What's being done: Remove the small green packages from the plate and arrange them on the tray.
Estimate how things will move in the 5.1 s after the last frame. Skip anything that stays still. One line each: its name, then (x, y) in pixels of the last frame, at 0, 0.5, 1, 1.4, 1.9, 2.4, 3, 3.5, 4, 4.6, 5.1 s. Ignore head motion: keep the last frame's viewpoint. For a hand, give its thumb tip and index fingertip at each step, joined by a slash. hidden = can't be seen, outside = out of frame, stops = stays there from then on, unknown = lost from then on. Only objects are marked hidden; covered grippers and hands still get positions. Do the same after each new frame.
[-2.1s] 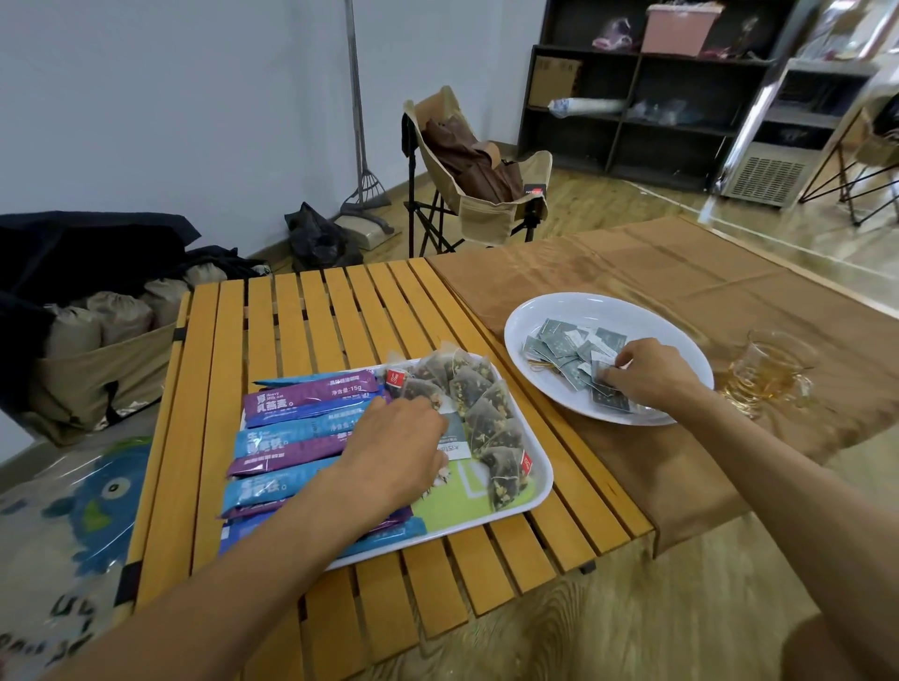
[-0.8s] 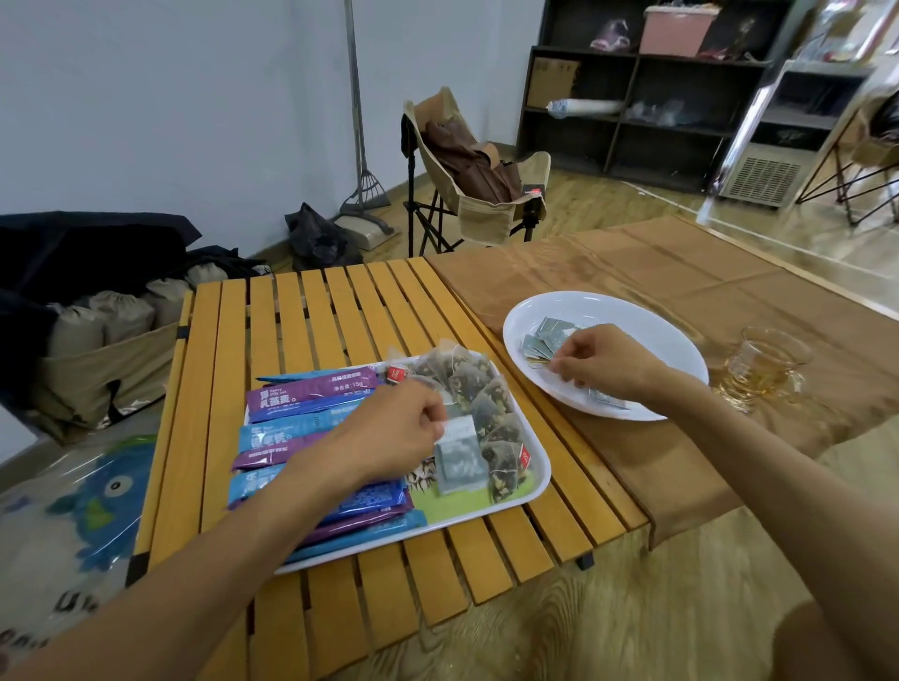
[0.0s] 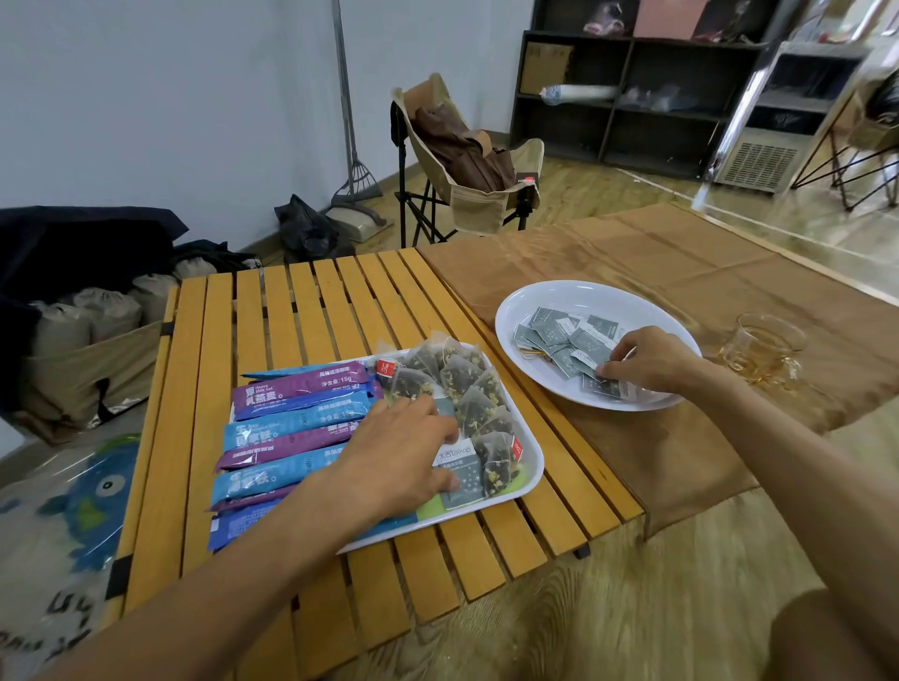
small green and white packet: (601, 386) (604, 384) (614, 376) (484, 371) (445, 468) (436, 475) (431, 481) (424, 486) stops
small green and white packet: hidden hidden hidden hidden hidden (592, 387) (592, 387) (591, 388) (608, 384) (542, 343) (432, 390)
left hand: (469, 472)/(462, 427) (473, 470)/(466, 425) (473, 471)/(466, 424) (451, 344)/(448, 329) (429, 431)/(434, 429) (466, 484)/(444, 430) (448, 488)/(441, 432) (448, 488)/(469, 426) (442, 492)/(468, 427) (449, 405)/(449, 393) (409, 365)/(424, 375)
right hand: (597, 369)/(614, 367) (592, 362)/(629, 362) (603, 373)/(627, 372) (498, 363)/(502, 346) (553, 354)/(554, 364) (604, 365)/(619, 365) (603, 384)/(620, 377) (594, 390)/(615, 386) (628, 382)/(636, 383) (552, 327)/(554, 327) (484, 363)/(486, 366)

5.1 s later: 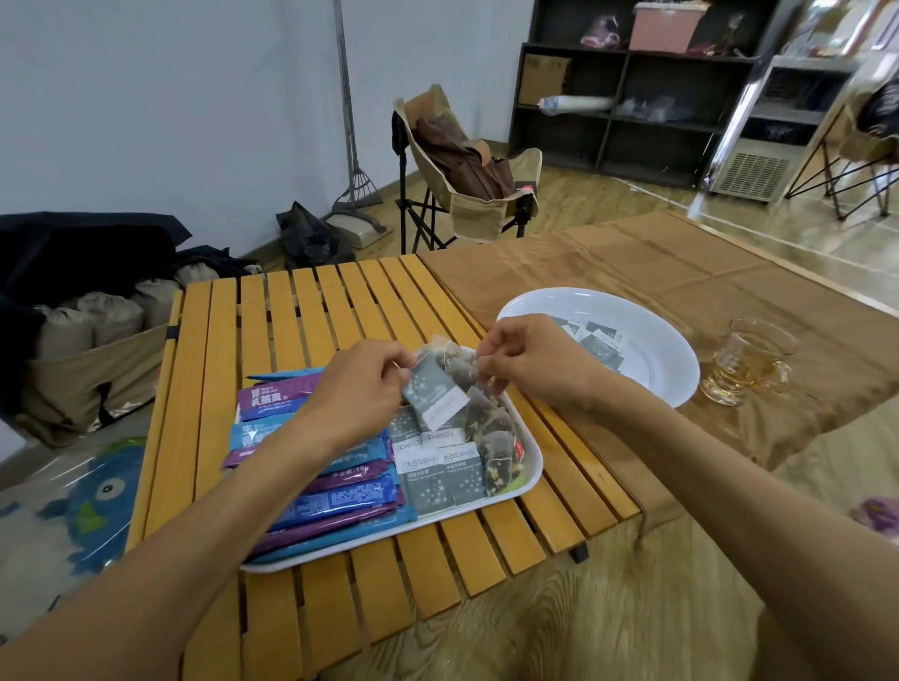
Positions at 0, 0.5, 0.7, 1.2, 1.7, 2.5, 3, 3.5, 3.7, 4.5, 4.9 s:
small green and white packet: (434, 392) (422, 421) hidden hidden hidden hidden hidden hidden hidden hidden hidden
small green and white packet: hidden (599, 380) (599, 380) (603, 381) (601, 363) (473, 341) (435, 367) (440, 418) stops
small green and white packet: hidden hidden hidden hidden (604, 391) hidden hidden (609, 390) (610, 391) (465, 382) (431, 472)
left hand: (411, 367)/(426, 378) (439, 403)/(438, 389) (445, 457)/(445, 411) (446, 453)/(443, 412) (445, 455)/(443, 414) (438, 340)/(445, 350) (423, 350)/(423, 339) (443, 402)/(433, 386) (452, 404)/(438, 387) (454, 363)/(461, 364) (425, 445)/(430, 437)
right hand: (485, 366)/(486, 368) (623, 368)/(615, 373) (598, 378)/(614, 378) (589, 372)/(616, 374) (614, 361)/(615, 368) (498, 344)/(505, 360) (501, 344)/(507, 370) (592, 381)/(626, 374) (585, 385)/(621, 374) (473, 375)/(476, 376) (594, 374)/(588, 376)

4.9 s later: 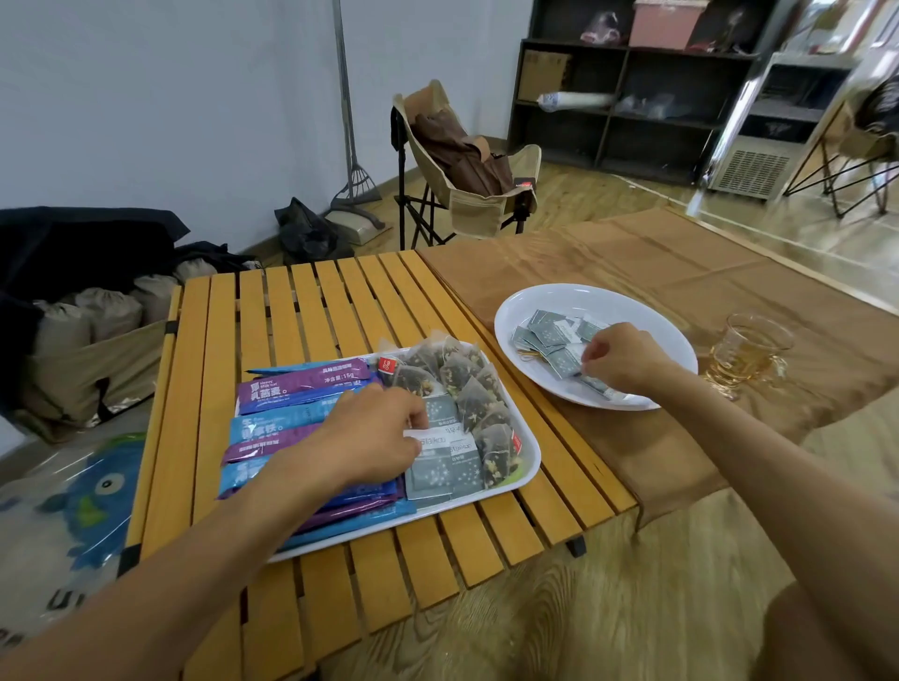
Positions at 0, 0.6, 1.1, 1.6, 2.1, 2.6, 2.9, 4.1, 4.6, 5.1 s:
small green and white packet: hidden (603, 376) (589, 327) (467, 373) (441, 433) (458, 463) stops
small green and white packet: hidden (568, 362) (568, 362) (568, 362) (568, 362) (563, 366) (596, 361) (425, 419) hidden hidden
left hand: (424, 439)/(429, 431) (450, 472)/(440, 426) (448, 471)/(428, 434) (461, 364)/(458, 347) (435, 404)/(442, 393) (465, 451)/(450, 429) (468, 456)/(457, 427) (435, 404)/(439, 384) (434, 423)/(440, 397) (432, 424)/(439, 401)
right hand: (592, 369)/(586, 371) (595, 385)/(626, 378) (598, 333)/(596, 336) (480, 391)/(478, 362) (598, 337)/(589, 347) (553, 365)/(583, 358) (611, 351)/(614, 359) (571, 344)/(564, 353) (584, 341)/(578, 346) (552, 337)/(543, 340)

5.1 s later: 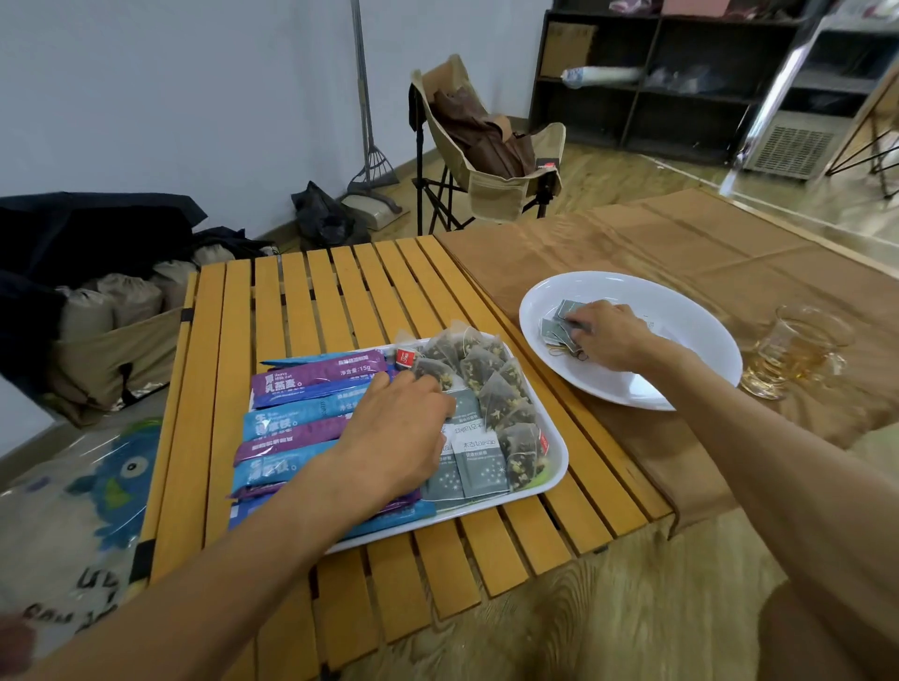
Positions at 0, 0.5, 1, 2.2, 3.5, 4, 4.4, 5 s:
small green and white packet: (572, 322) (564, 324) (454, 387) (464, 412) hidden hidden hidden hidden
small green and white packet: hidden hidden hidden hidden (600, 334) (490, 368) (464, 447) (456, 468)
left hand: (453, 421)/(460, 396) (456, 362)/(460, 359) (439, 349)/(450, 351) (470, 414)/(469, 390) (472, 400)/(475, 375) (490, 358)/(486, 337) (443, 411)/(452, 411) (472, 461)/(469, 424)
right hand: (579, 329)/(569, 331) (569, 299)/(570, 307) (511, 325)/(505, 336) (658, 330)/(644, 340) (613, 330)/(612, 328) (500, 378)/(495, 356) (492, 400)/(484, 394) (614, 341)/(604, 334)

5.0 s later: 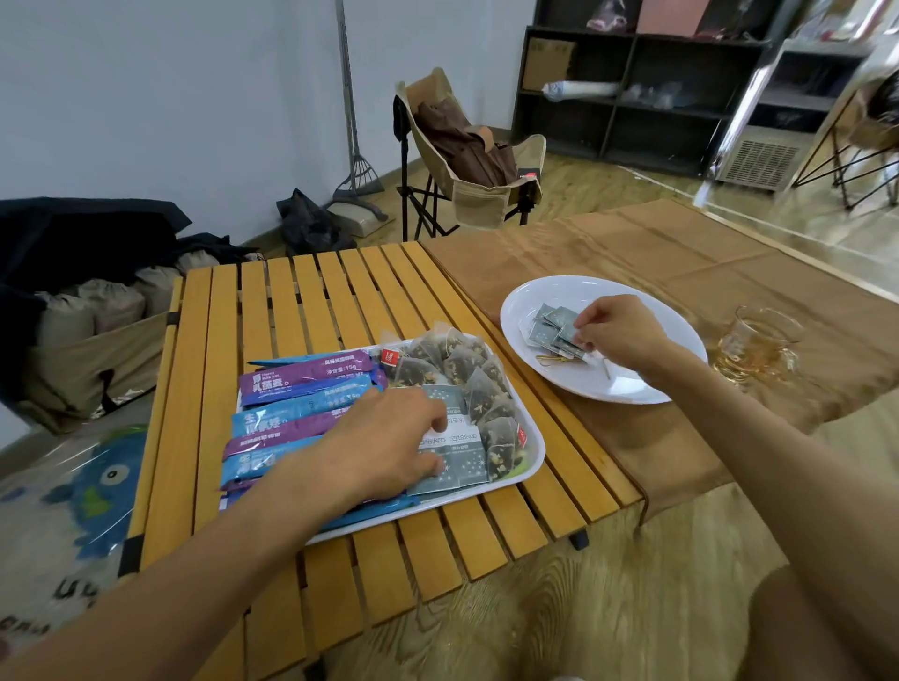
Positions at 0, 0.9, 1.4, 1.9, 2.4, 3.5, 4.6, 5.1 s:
small green and white packet: hidden (576, 342) (563, 288) (456, 419) (461, 449) stops
small green and white packet: hidden hidden hidden (577, 348) hidden (569, 346) (414, 386) (418, 400)
left hand: (454, 453)/(451, 418) (454, 455)/(452, 413) (448, 426)/(448, 402) (451, 407)/(446, 388) (455, 433)/(445, 411) (484, 455)/(472, 422) (397, 382)/(400, 372) (424, 408)/(418, 378)
right hand: (588, 340)/(578, 334) (583, 351)/(599, 358) (570, 308)/(564, 299) (463, 417)/(450, 381) (549, 334)/(537, 328) (569, 350)/(581, 349) (433, 380)/(436, 379) (449, 385)/(441, 387)

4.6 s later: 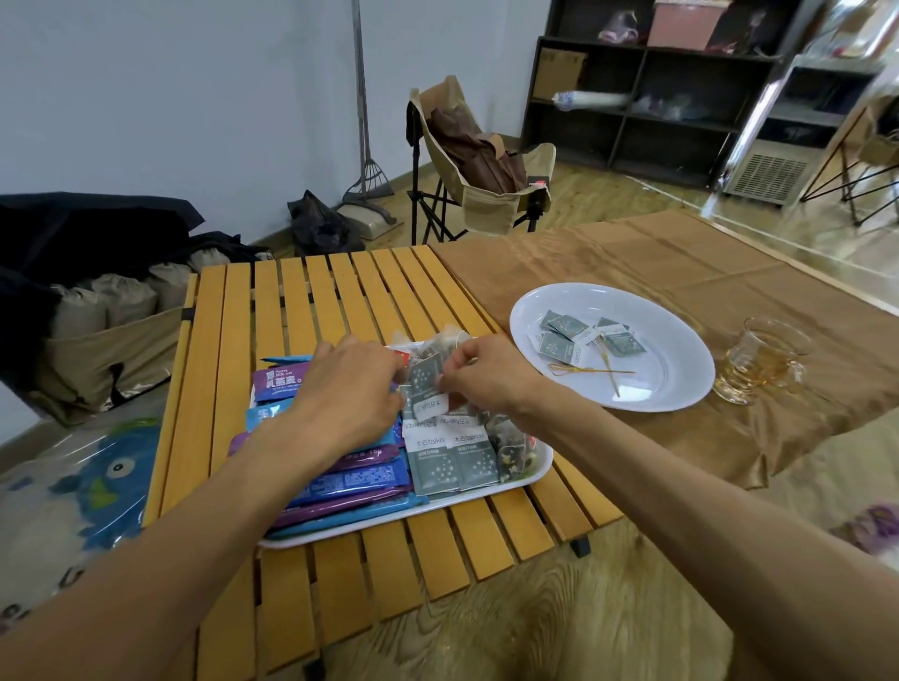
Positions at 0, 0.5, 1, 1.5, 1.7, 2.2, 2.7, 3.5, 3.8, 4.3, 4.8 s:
small green and white packet: (427, 386) (430, 400) (422, 410) (422, 410) (422, 410) (422, 410) hidden hidden hidden hidden hidden
small green and white packet: hidden hidden (582, 339) (563, 334) (538, 304) (434, 360) (453, 400) (464, 402) (462, 406) (462, 406) hidden
small green and white packet: hidden hidden hidden hidden hidden hidden hidden (573, 329) (583, 323) (482, 360) (462, 435)
left hand: (409, 383)/(412, 373) (434, 409)/(429, 379) (437, 422)/(441, 392) (439, 413)/(436, 393) (454, 362)/(450, 344) (428, 348)/(436, 351) (457, 388)/(456, 372) (483, 434)/(469, 392) (482, 433)/(472, 392) (464, 344)/(461, 340) (459, 419)/(468, 393)
right hand: (444, 382)/(448, 381) (459, 387)/(452, 388) (583, 350)/(596, 356) (579, 349)/(595, 346) (550, 321)/(555, 324) (502, 342)/(497, 350) (588, 348)/(574, 355) (583, 338)/(577, 338) (598, 339)/(585, 325) (503, 351)/(491, 311) (568, 337)/(561, 328)

